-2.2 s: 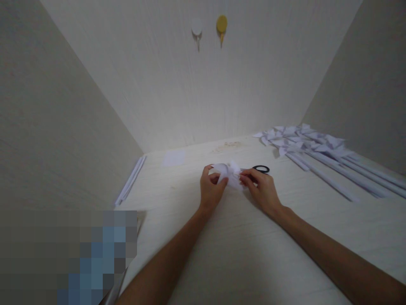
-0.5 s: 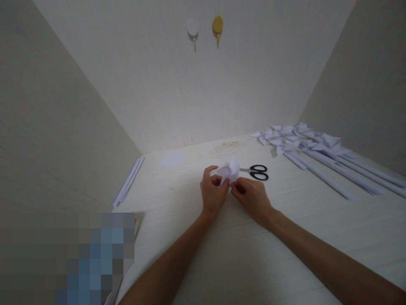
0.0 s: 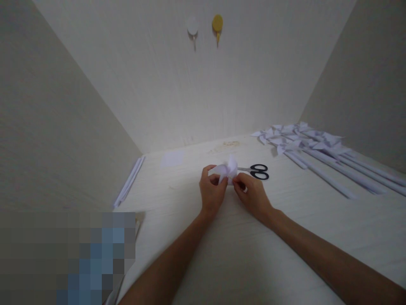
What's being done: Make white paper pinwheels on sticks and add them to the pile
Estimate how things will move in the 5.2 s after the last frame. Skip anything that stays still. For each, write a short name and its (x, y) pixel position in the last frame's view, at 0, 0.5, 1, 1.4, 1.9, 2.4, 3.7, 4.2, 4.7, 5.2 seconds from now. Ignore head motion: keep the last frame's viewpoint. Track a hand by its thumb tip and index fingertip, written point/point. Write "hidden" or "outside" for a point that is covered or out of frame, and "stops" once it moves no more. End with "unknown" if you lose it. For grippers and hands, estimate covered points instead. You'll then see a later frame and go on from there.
white paper pinwheel head: (228, 171) (229, 172) (228, 173) (228, 174) (227, 174) (229, 175) (229, 177) stops

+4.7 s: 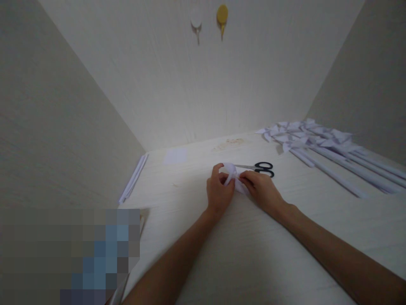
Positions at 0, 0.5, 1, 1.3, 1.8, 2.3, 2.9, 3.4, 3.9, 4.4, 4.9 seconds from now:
left hand: (233, 180)/(226, 166) (234, 181)/(227, 166) (237, 182)/(229, 170) (238, 184)/(229, 170) (237, 184)/(230, 171) (235, 181)/(229, 170) (233, 178)/(225, 169) (234, 179)/(227, 170) (234, 180)/(227, 170) (234, 179)/(227, 171) (234, 179)/(232, 176)
right hand: (241, 180)/(240, 183) (241, 178)/(241, 182) (243, 174)/(239, 175) (244, 173)/(243, 176) (244, 173)/(243, 176) (246, 168)/(245, 169) (247, 168)/(247, 170) (243, 176)/(240, 178) (241, 178)/(240, 182) (244, 174)/(244, 177) (243, 176)/(243, 180)

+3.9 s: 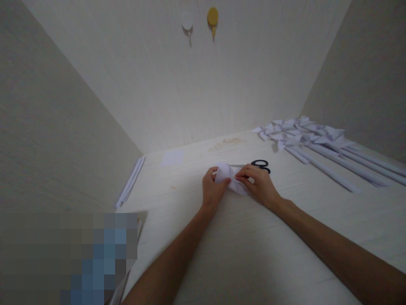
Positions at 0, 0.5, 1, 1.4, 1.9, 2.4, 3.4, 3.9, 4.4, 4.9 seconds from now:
left hand: (230, 179)/(223, 171) (230, 179)/(224, 171) (231, 179)/(228, 176) (228, 172)/(228, 181) (226, 170)/(229, 180) (227, 172)/(231, 174) (227, 173)/(228, 172) (230, 175)/(229, 173) (229, 173)/(234, 180) (230, 177)/(234, 172)

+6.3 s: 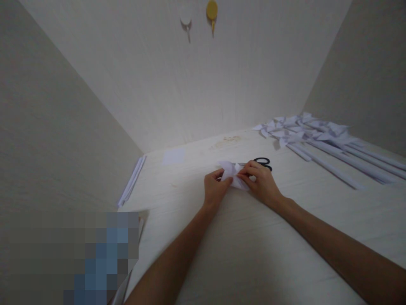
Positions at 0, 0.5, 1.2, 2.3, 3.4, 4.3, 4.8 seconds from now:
left hand: (232, 178)/(234, 172) (231, 178)/(233, 174) (230, 178)/(233, 171) (231, 176)/(227, 167) (232, 178)/(229, 172) (229, 170)/(232, 178) (232, 172)/(232, 181)

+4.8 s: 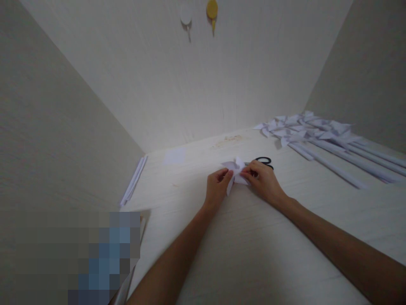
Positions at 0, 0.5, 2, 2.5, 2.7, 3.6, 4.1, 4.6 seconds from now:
left hand: (234, 171)/(233, 180) (229, 170)/(229, 171) (233, 174)/(232, 180) (234, 174)/(234, 178) (235, 175)/(235, 177) (234, 174)/(238, 176) (235, 174)/(238, 174) (237, 175)/(239, 172)

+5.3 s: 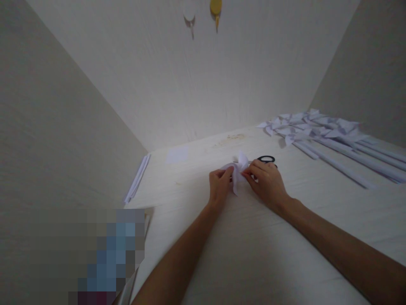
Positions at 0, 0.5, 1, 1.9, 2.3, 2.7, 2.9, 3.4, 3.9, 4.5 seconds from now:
left hand: (233, 167)/(238, 173) (235, 168)/(239, 177) (235, 168)/(240, 178) (235, 169)/(240, 179) (236, 169)/(240, 181) (236, 169)/(240, 183) (237, 169)/(241, 181) (238, 173)/(246, 166) (239, 174)/(245, 167) (234, 177)/(241, 179)

